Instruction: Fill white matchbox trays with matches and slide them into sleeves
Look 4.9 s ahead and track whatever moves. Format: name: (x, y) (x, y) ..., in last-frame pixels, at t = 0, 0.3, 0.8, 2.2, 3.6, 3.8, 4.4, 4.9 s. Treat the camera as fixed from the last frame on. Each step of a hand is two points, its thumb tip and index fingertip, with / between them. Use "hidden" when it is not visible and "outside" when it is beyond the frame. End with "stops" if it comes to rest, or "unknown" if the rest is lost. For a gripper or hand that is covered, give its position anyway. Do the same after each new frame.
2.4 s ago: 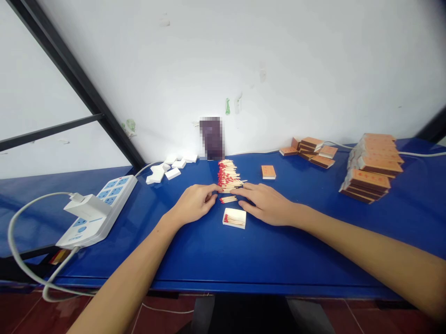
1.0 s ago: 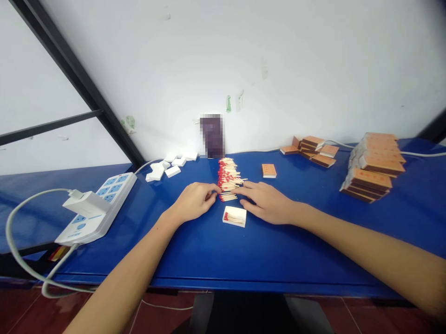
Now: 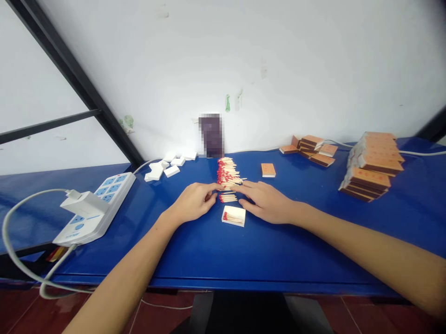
small bunch of red-tipped matches: (229, 198) (228, 198) (228, 198) (228, 197) (231, 194) (232, 205) (234, 210) (235, 212)
left hand: (215, 196)/(225, 190) (215, 197)/(225, 192) (215, 197)/(225, 193) (227, 201)/(223, 199) (229, 198)/(224, 202) (231, 207)/(224, 214) (229, 215)/(223, 212) (232, 217)/(223, 212)
right hand: (240, 199)/(229, 191) (240, 199)/(230, 190) (240, 199)/(231, 192) (235, 199)/(234, 200) (238, 196)/(242, 200) (240, 207)/(243, 213) (239, 217)/(241, 209) (242, 221)/(237, 212)

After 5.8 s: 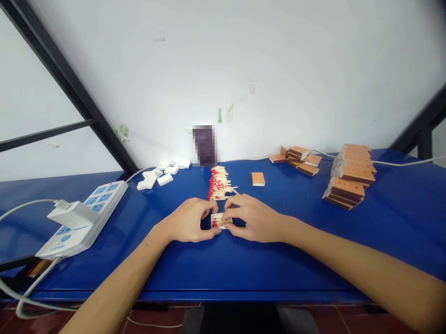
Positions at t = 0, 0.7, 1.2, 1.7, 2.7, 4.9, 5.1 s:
left hand: (219, 231)/(212, 220) (213, 203)/(210, 207) (210, 203)/(212, 201) (212, 203)/(214, 202) (212, 205)/(211, 205) unknown
right hand: (227, 227)/(225, 228) (235, 222)/(228, 214) (228, 224)/(225, 217) (234, 200)/(230, 199) (236, 203)/(235, 206) stops

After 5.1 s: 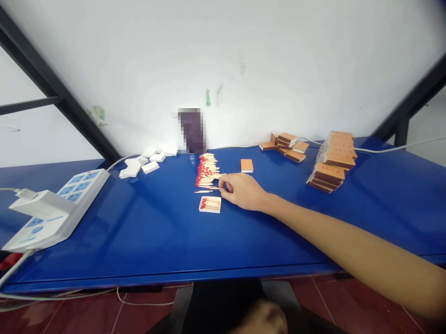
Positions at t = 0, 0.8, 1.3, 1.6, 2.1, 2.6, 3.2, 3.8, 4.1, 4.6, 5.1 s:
left hand: (296, 325)/(295, 315) outside (194, 180)/(181, 190) (197, 189)/(197, 189) (203, 192)/(201, 195) (207, 196)/(203, 198) (207, 188)/(203, 192) (206, 194)/(203, 193) (205, 194)/(204, 191) (196, 188)/(199, 188) (197, 189)/(200, 190)
right hand: (225, 190)/(224, 192) (224, 189)/(223, 192) (222, 188)/(223, 190) (223, 189)/(224, 191) (222, 189)/(224, 190) (222, 191)/(222, 193) (221, 190)/(220, 193) (219, 193)/(219, 195) (219, 193)/(218, 195) (222, 192)/(214, 195) (221, 191)/(212, 190)

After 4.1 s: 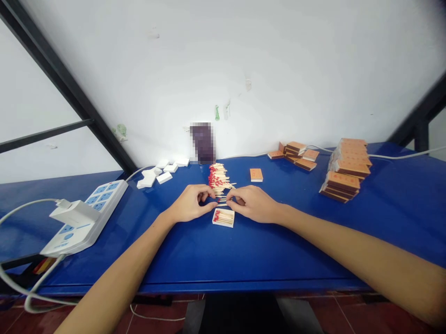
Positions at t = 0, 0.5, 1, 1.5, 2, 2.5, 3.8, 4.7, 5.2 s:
left hand: (217, 204)/(215, 201) (207, 198)/(211, 197) (208, 199)/(211, 199) (210, 199)/(212, 201) (216, 200)/(217, 203) (212, 196)/(215, 196) stops

